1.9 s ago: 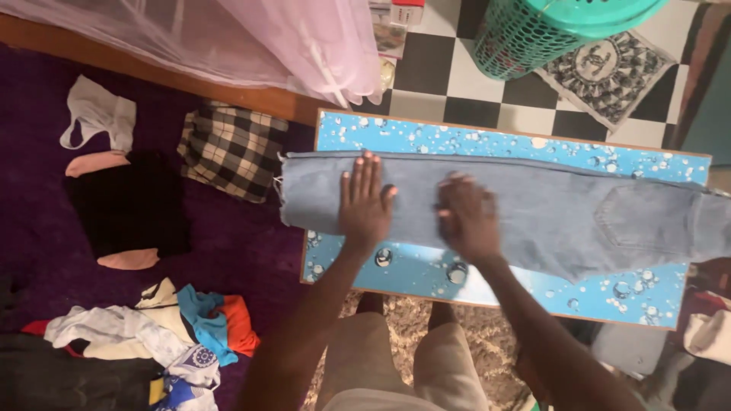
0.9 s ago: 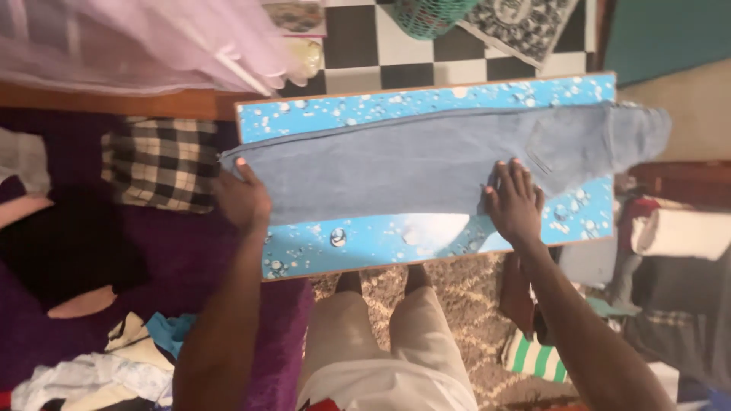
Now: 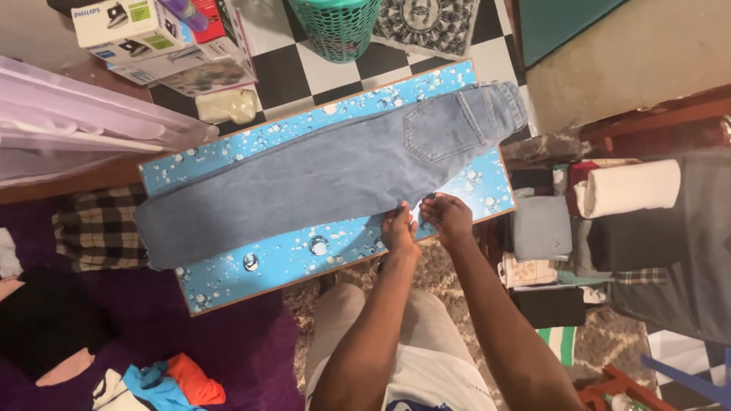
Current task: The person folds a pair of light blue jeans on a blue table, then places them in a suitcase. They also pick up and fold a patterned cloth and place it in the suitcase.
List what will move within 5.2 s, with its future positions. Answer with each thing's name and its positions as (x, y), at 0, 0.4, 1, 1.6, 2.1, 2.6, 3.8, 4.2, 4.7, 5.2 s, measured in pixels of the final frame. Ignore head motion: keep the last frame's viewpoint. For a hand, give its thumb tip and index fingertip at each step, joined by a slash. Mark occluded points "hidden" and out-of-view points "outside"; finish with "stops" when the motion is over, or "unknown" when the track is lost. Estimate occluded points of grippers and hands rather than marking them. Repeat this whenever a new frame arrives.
light blue jeans: (343, 174) (335, 170) (335, 192) (310, 205) (313, 202) (308, 201) (323, 203) (318, 202) (302, 200) (298, 203)
left hand: (405, 204)/(400, 207) (412, 197)/(412, 205) (398, 229)/(397, 236) (361, 243)/(363, 250) (369, 243)/(371, 253) (354, 256)/(352, 264) (332, 189)/(326, 161) (334, 209)/(323, 182) (348, 261)/(350, 245) (327, 266)/(332, 240)
right hand: (440, 198)/(439, 196) (442, 169)/(437, 182) (479, 171)/(477, 179) (475, 178)/(485, 165) (451, 163)/(457, 158) (466, 169)/(472, 151) (400, 187)/(411, 157) (401, 187)/(412, 156) (367, 264)/(359, 243) (356, 252)/(360, 239)

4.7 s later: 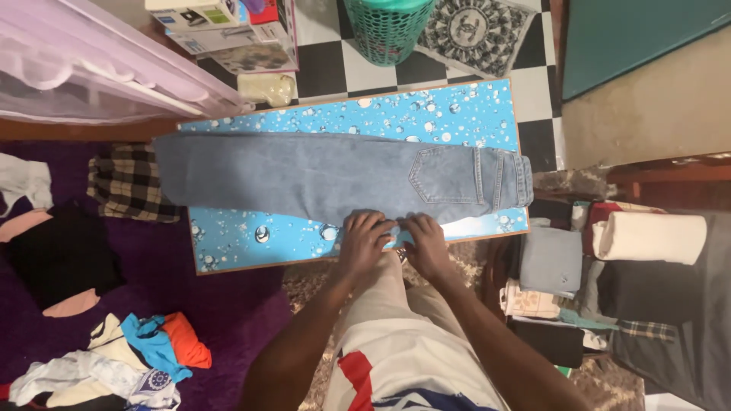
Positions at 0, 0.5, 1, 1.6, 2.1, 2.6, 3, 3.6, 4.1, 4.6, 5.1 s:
light blue jeans: (352, 178) (347, 181) (339, 188) (347, 200) (347, 197) (332, 237) (321, 170) (332, 192) (358, 199) (359, 206) (362, 200)
left hand: (392, 238)/(394, 223) (371, 241)/(378, 217) (314, 237)/(314, 217) (238, 210)/(247, 221) (189, 212)/(197, 214) (162, 235)/(167, 237) (207, 200)/(189, 203) (242, 214)/(200, 202) (411, 146)/(401, 138) (388, 142)/(378, 145) (382, 140)/(375, 132)
right hand: (407, 243)/(402, 223) (397, 232)/(401, 221) (400, 239)/(397, 230) (410, 245)/(405, 234) (442, 211)/(446, 201) (437, 186)/(444, 182) (394, 166)/(399, 144) (412, 219)/(415, 198) (415, 199)/(420, 170) (475, 174)/(476, 162) (479, 171)/(485, 161)

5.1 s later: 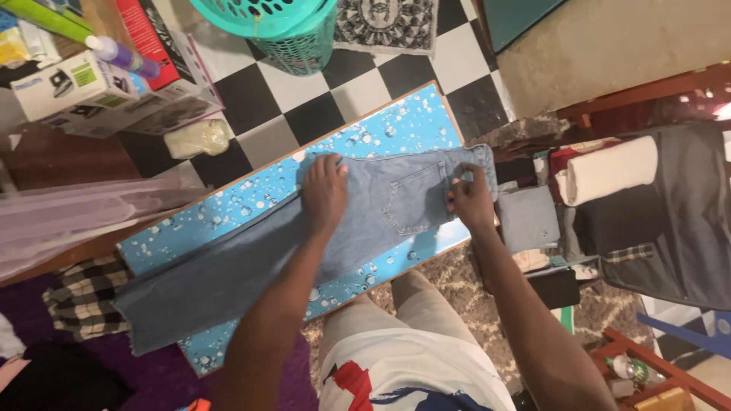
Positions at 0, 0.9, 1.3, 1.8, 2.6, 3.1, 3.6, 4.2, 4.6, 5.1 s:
light blue jeans: (337, 234) (337, 233) (321, 232) (317, 245) (328, 235) (323, 230) (316, 230) (321, 224) stops
left hand: (347, 168)/(338, 161) (353, 221)/(349, 193) (279, 242)/(275, 218) (180, 255)/(160, 238) (351, 194)/(337, 175) (369, 170)/(360, 159) (358, 192)/(369, 177) (374, 194)/(367, 170) (368, 190)/(368, 169) (363, 186)/(367, 173)
right hand: (456, 181)/(460, 169) (372, 242)/(384, 192) (367, 247)/(384, 196) (371, 255)/(386, 207) (369, 245)/(363, 225) (362, 243)/(356, 232) (383, 201)/(381, 172) (418, 197)/(419, 199) (487, 174)/(497, 172) (479, 170)/(475, 163)

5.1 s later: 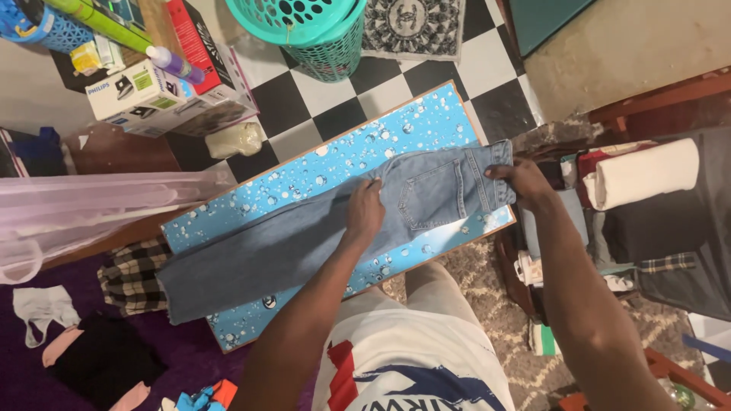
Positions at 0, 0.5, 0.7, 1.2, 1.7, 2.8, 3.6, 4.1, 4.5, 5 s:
light blue jeans: (337, 232) (330, 251) (318, 251) (320, 246) (313, 245) (319, 242) (316, 240) (314, 241) (316, 235) (310, 225)
left hand: (376, 195)/(380, 182) (388, 184)/(390, 179) (392, 175)/(391, 174) (389, 152)/(382, 176) (399, 170)/(385, 162) (398, 147)/(390, 156) (406, 147)/(388, 144) (398, 151)/(385, 154) (395, 139)/(387, 150) (366, 177)/(351, 178)
right hand: (491, 175)/(488, 168) (473, 207)/(470, 180) (424, 227)/(427, 196) (340, 245)/(348, 219) (423, 224)/(418, 238) (436, 205)/(422, 205) (433, 206)/(419, 204) (432, 207)/(417, 204) (438, 201)/(430, 204) (390, 168)/(399, 145)

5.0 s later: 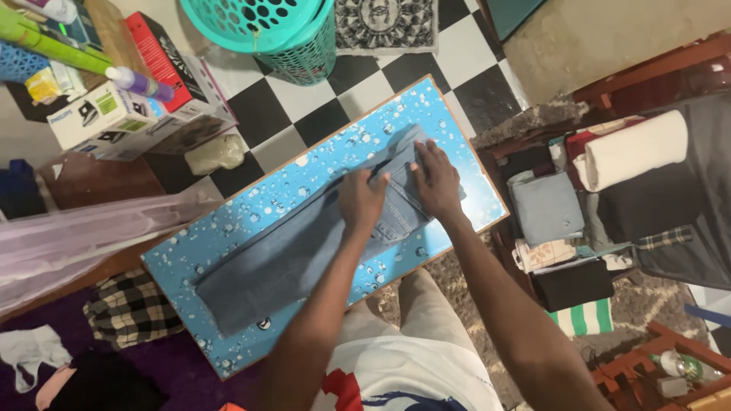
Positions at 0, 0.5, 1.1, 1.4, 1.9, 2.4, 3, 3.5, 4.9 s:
light blue jeans: (333, 231) (336, 234) (341, 235) (339, 237) (337, 241) (318, 233) (311, 238) (333, 243) (330, 257)
left hand: (388, 178)/(371, 180) (382, 195)/(365, 184) (427, 181)/(428, 151) (432, 184)/(430, 153) (401, 214)/(388, 182) (392, 211)/(371, 182) (399, 239)/(353, 219) (380, 225)/(357, 213) (216, 312)/(182, 317)
right hand: (413, 168)/(421, 144) (408, 181)/(424, 150) (419, 187)/(439, 157) (417, 190)/(439, 161) (417, 183)/(443, 152) (419, 183)/(455, 151) (419, 195)/(438, 180) (430, 224)/(426, 202) (367, 251)/(375, 225)

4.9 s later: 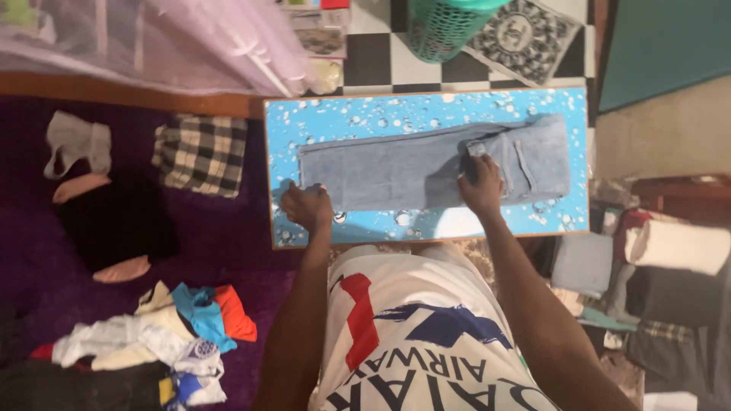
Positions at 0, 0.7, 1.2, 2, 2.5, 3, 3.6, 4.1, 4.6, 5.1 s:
light blue jeans: (434, 169) (413, 144) (408, 153) (424, 149) (428, 144) (426, 145) (418, 145) stops
left hand: (321, 186)/(292, 181) (496, 105)/(482, 90) (498, 106)/(472, 103) (515, 82)/(506, 97) (513, 93)/(507, 97) (514, 86)/(509, 93) (516, 90)/(498, 84) (520, 91)/(500, 82) (522, 91)/(503, 82) (527, 91)/(511, 77)
right hand: (462, 177)/(476, 157) (521, 162)/(519, 163) (505, 153)/(500, 158) (526, 142)/(501, 144) (527, 133)/(513, 137) (523, 133)/(506, 137) (520, 134)/(506, 142) (520, 134)/(506, 142) (518, 133)/(504, 146) (508, 140)/(520, 163)

